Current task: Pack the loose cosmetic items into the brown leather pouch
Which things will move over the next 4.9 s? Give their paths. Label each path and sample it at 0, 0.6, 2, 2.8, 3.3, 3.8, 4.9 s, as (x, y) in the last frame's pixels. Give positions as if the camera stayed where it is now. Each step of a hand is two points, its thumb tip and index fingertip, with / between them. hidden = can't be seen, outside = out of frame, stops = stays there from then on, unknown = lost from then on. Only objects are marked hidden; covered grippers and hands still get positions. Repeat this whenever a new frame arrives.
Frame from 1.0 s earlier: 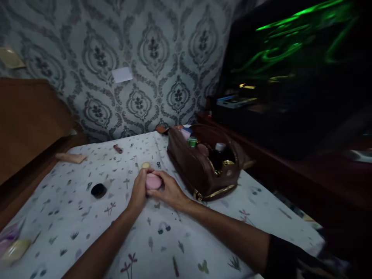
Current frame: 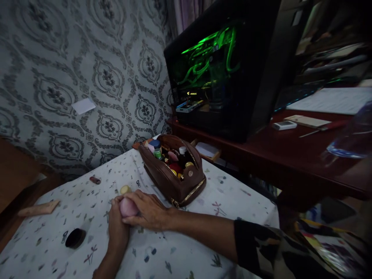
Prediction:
round pink jar: (128, 208) (126, 178) (165, 145) (160, 151) (160, 152) (160, 151) (164, 154)
right hand: (121, 224)/(121, 197) (128, 173)/(128, 174) (163, 150)/(163, 138) (161, 156)/(161, 149) (159, 157)/(161, 153) (161, 156)/(159, 148) (151, 147)/(154, 146)

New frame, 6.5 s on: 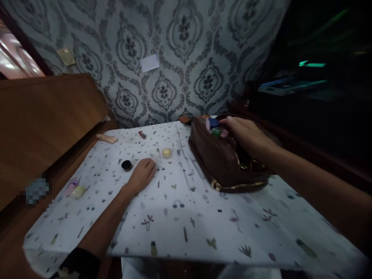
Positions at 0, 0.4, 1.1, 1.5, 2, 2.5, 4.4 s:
round black jar: (127, 165) (126, 160) (148, 166) (166, 170) (168, 170) (166, 166) (238, 135)
left hand: (155, 169)/(157, 167) (135, 164)/(135, 161) (151, 168)/(151, 169) (166, 160)/(169, 163) (162, 159)/(169, 161) (172, 168)/(170, 160) unknown
right hand: (227, 120)/(218, 127) (189, 161)/(182, 160) (162, 175)/(161, 173) (170, 175)/(167, 162) (168, 177)/(168, 169) (171, 163)/(170, 167) (211, 142)/(217, 131)

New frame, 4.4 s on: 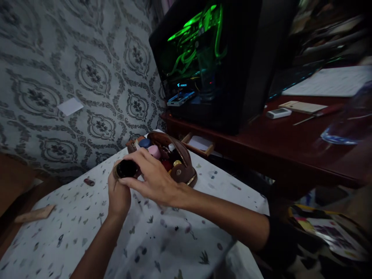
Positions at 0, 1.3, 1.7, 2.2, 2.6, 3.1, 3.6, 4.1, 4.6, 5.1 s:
round black jar: (127, 169) (160, 159) (157, 161) (156, 161) (156, 160) (156, 160) (158, 162) (157, 163) (156, 162) hidden
right hand: (120, 179)/(121, 167) (161, 163)/(158, 156) (160, 164)/(153, 159) (160, 164)/(151, 156) (160, 163)/(150, 156) (161, 163)/(152, 158) (165, 169)/(158, 167) (165, 167)/(157, 165) (163, 159)/(154, 163) (158, 148)/(146, 145)

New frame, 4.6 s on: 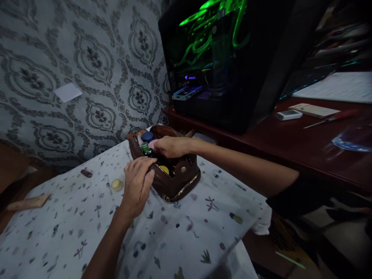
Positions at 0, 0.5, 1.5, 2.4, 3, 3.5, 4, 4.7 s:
small jar with pale yellow lid: (117, 184) (117, 184) (116, 185) (117, 194) (117, 202) (118, 185) (118, 186) hidden
left hand: (151, 169)/(157, 161) (151, 170)/(157, 159) (120, 190)/(115, 180) (111, 186)/(117, 177) (104, 184)/(114, 177) (120, 184)/(121, 178) (116, 184)/(121, 182) (114, 186)/(121, 180)
right hand: (166, 154)/(157, 157) (162, 142)/(149, 139) (126, 200)/(113, 202) (112, 187)/(113, 183) (116, 209)/(110, 202) (118, 178)/(120, 184) (117, 177)/(115, 187) (110, 185)/(116, 188)

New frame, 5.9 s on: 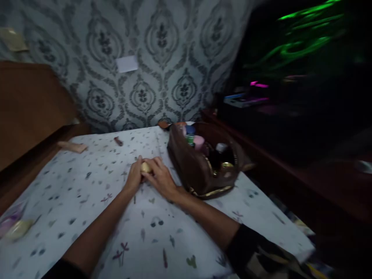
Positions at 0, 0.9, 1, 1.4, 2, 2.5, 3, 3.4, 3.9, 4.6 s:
small jar with pale yellow lid: (146, 167) (164, 152) (171, 150) (213, 137) (203, 150) (200, 151) (200, 151) (205, 151) stops
right hand: (143, 171)/(139, 161) (173, 158)/(171, 140) (186, 156)/(183, 137) (222, 141)/(219, 126) (211, 148)/(209, 149) (207, 148)/(200, 145) (208, 150)/(200, 145) (213, 151)/(213, 155) (215, 180)/(207, 164) (218, 185)/(210, 168)

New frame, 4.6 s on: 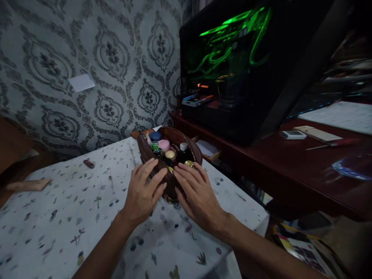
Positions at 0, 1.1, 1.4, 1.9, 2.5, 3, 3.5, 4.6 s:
small cream-yellow container: hidden outside outside (55, 238) (98, 203) (127, 179) (136, 195) hidden
left hand: (162, 181)/(167, 170) (19, 254)/(12, 238) (11, 272)/outside (48, 235)/(54, 214) (132, 170)/(130, 160) (127, 179)/(132, 170) (134, 202)/(139, 191) (135, 194)/(142, 190)

